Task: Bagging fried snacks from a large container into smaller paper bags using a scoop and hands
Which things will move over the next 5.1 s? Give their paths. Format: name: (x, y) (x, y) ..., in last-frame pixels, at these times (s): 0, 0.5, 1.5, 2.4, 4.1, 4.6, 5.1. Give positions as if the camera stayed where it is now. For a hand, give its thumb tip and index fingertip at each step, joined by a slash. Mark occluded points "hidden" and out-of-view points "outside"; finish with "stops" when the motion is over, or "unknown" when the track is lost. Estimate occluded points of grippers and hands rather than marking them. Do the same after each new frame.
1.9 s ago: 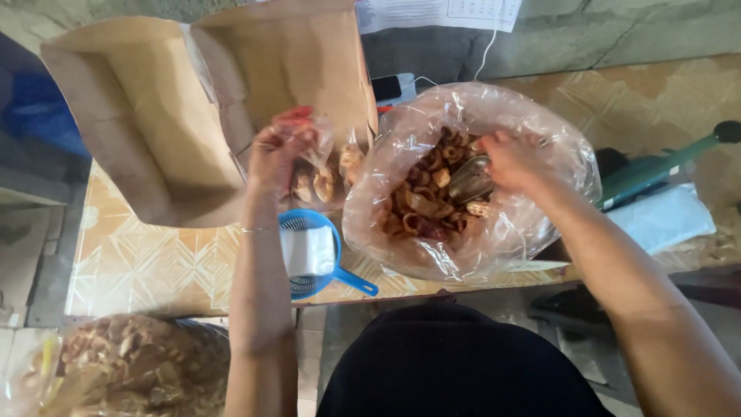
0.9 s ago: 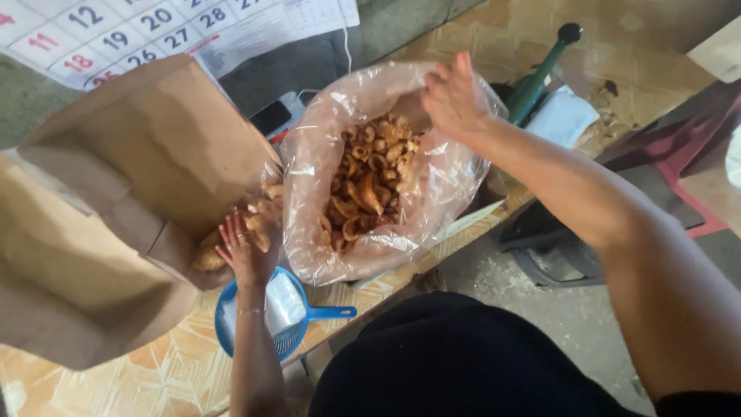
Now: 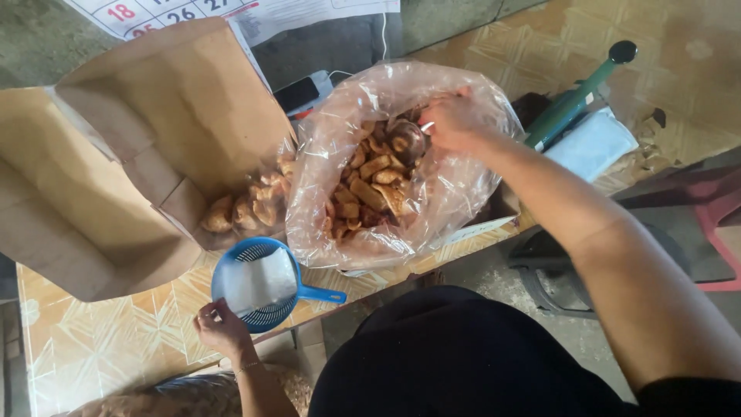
metal scoop: (405, 139) (402, 150) (391, 181) (385, 186) (395, 143) hidden hidden
small clear plastic bag: (252, 286) (247, 285) (240, 287) (233, 290) (365, 206) (376, 208) (422, 231)
left hand: (219, 301)/(215, 301) (210, 286)/(211, 290) (204, 286)/(203, 293) (186, 294)/(186, 305) (370, 201)/(369, 189) (392, 195)/(383, 195) (423, 223)/(427, 219)
right hand: (432, 139)/(420, 131) (426, 143)/(419, 143) (404, 171)/(397, 165) (401, 173)/(391, 171) (457, 147)/(450, 138) unknown

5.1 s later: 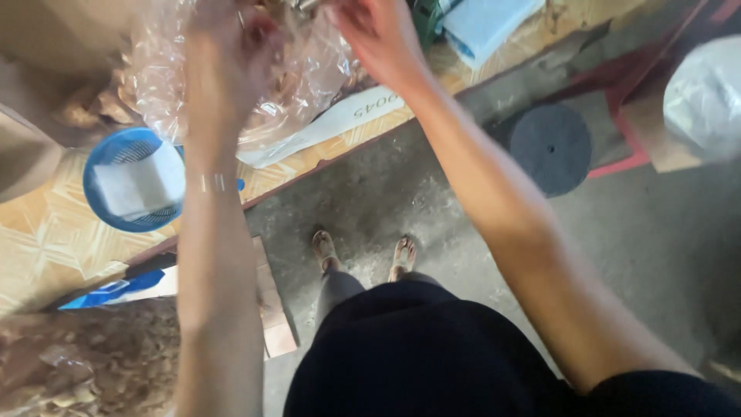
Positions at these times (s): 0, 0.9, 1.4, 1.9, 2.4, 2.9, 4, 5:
metal scoop: hidden hidden hidden hidden outside outside (291, 41) (263, 45)
small clear plastic bag: (272, 52) (358, 171) (353, 168) (348, 166) (295, 121) (212, 26) (195, 0) outside
long fried snack piece: hidden hidden hidden hidden (329, 74) outside (210, 15) (190, 14)
left hand: (273, 42)/(274, 34) (358, 175)/(356, 174) (347, 166)/(343, 161) (350, 171)/(345, 170) (308, 132)/(307, 125) (218, 20)/(211, 15) (224, 29)/(215, 23) (216, 32)/(194, 13)

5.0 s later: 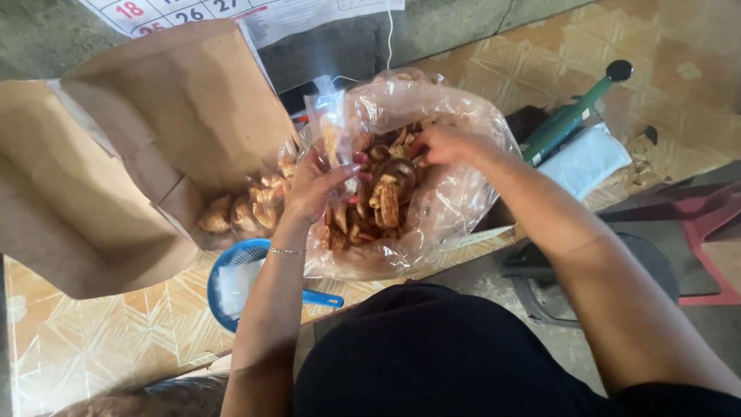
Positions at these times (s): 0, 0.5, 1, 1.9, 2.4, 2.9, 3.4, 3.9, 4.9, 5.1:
metal scoop: (396, 177) (384, 175) (430, 89) (374, 177) stops
small clear plastic bag: (332, 137) (318, 152) (367, 157) (318, 162) (350, 185) (346, 167) (346, 181) (365, 178) (339, 175) (370, 170)
long fried snack piece: (331, 144) (316, 152) (363, 157) (315, 162) hidden hidden hidden hidden hidden hidden
fried snack piece: hidden hidden hidden hidden hidden hidden (391, 164) (372, 173) hidden hidden
fried snack piece: hidden hidden hidden hidden hidden hidden hidden hidden (376, 156) (383, 130)
left hand: (363, 170)/(341, 148) (341, 202)/(300, 154) (380, 200)/(355, 136) (344, 191)/(330, 165) (362, 199)/(369, 175) (379, 211)/(343, 158) (366, 221)/(345, 153) (377, 197)/(371, 149) (370, 228)/(347, 170) (382, 220)/(366, 156)
right hand: (423, 167)/(413, 159) (417, 163)/(408, 152) (473, 63)/(458, 49) (364, 189)/(360, 181) (361, 185)/(343, 169) (402, 157)/(408, 134) (395, 162)/(394, 147) (385, 163)/(372, 163) (385, 138)/(378, 135) (388, 107)/(382, 103)

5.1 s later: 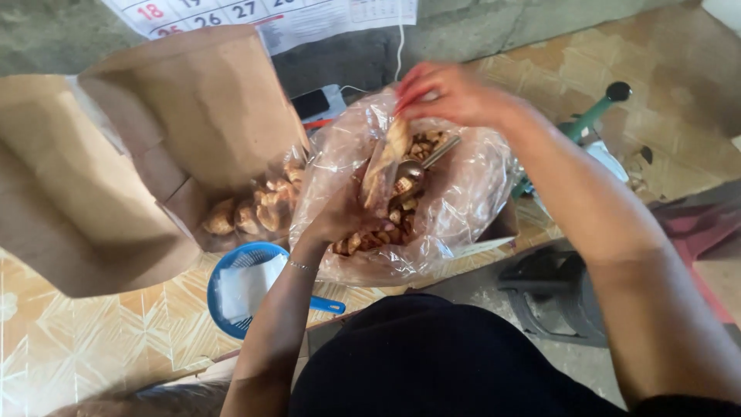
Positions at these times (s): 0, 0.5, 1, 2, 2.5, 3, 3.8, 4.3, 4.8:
small clear plastic bag: (380, 176) (383, 173) (364, 171) (383, 178) (371, 183) (375, 184) (374, 186) (386, 189) (385, 192)
fried snack piece: (397, 137) (385, 142) (373, 171) hidden hidden hidden hidden hidden hidden
fried snack piece: hidden hidden hidden (391, 147) (368, 179) (373, 183) (366, 188) hidden hidden
left hand: (391, 226)/(376, 162) (390, 229)/(373, 175) (377, 199)/(349, 167) (390, 230)/(396, 191) (400, 212)/(390, 178) (386, 216)/(382, 168) (393, 213)/(387, 175) (406, 216)/(374, 150) (404, 220)/(397, 187)
right hand: (404, 115)/(397, 111) (399, 134)/(398, 127) (365, 163)/(360, 153) (401, 133)/(393, 132) (393, 176)/(381, 165) (391, 178)/(385, 173) (371, 172)/(377, 172) (372, 177)/(383, 168) (381, 185)/(379, 180)

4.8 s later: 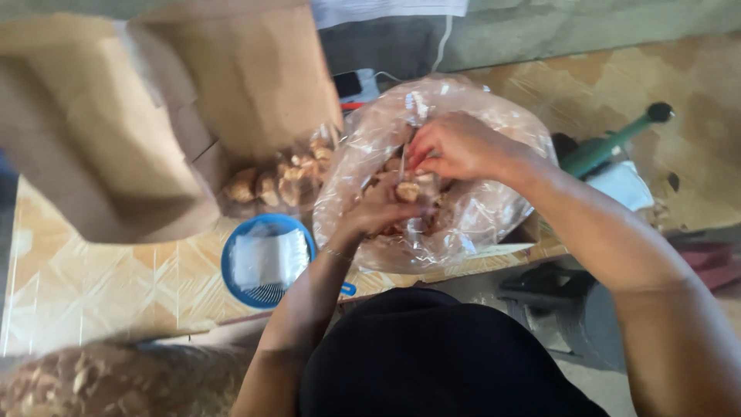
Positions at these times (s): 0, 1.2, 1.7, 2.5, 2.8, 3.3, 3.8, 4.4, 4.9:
metal scoop: hidden (436, 181) (424, 187) (414, 184) (410, 188) (414, 186) (408, 200) (410, 171) (462, 109)
small clear plastic bag: (413, 185) (265, 181) (266, 170) stops
small clear plastic bag: hidden hidden (264, 261) (252, 260) (258, 257) (246, 257) (260, 258) (343, 182) (409, 172)
left hand: (436, 213)/(431, 180) (268, 197)/(251, 172) (246, 275)/(226, 263) (210, 266)/(203, 266) (217, 256)/(220, 257) (204, 248)/(201, 250) (220, 230)/(220, 241) (333, 183)/(326, 177) (421, 163)/(422, 155)
right hand: (417, 175)/(415, 171) (459, 184)/(452, 164) (453, 182)/(441, 176) (441, 173)/(429, 168) (432, 177)/(425, 170) (436, 174)/(427, 169) (433, 185)/(421, 177) (449, 165)/(440, 153) (514, 98)/(505, 79)

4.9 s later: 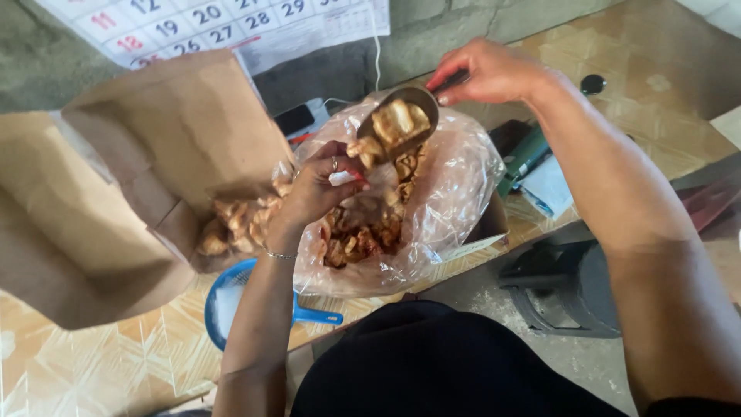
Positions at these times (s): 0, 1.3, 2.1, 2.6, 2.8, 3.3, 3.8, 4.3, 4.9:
metal scoop: (399, 122) (393, 138) (397, 182) stops
small clear plastic bag: (357, 195) (385, 193) (370, 165) (383, 171) (383, 171) (385, 175) (342, 185) (298, 185) (325, 193)
curved fried snack piece: hidden hidden hidden hidden hidden hidden hidden (379, 240) (369, 130)
left hand: (366, 184)/(365, 176) (384, 191)/(386, 180) (396, 208)/(375, 150) (389, 206)/(379, 181) (384, 202)/(368, 164) (383, 222)/(370, 163) (363, 205)/(353, 181) (321, 218)/(303, 195) (347, 220)/(312, 162)
right hand: (440, 104)/(427, 88) (413, 116)/(421, 117) (344, 149)/(359, 146) (395, 149)/(400, 155) (385, 157)/(388, 156) (395, 164)/(396, 156) (351, 149)/(344, 131) (368, 238)/(363, 225) (380, 139)/(378, 115)

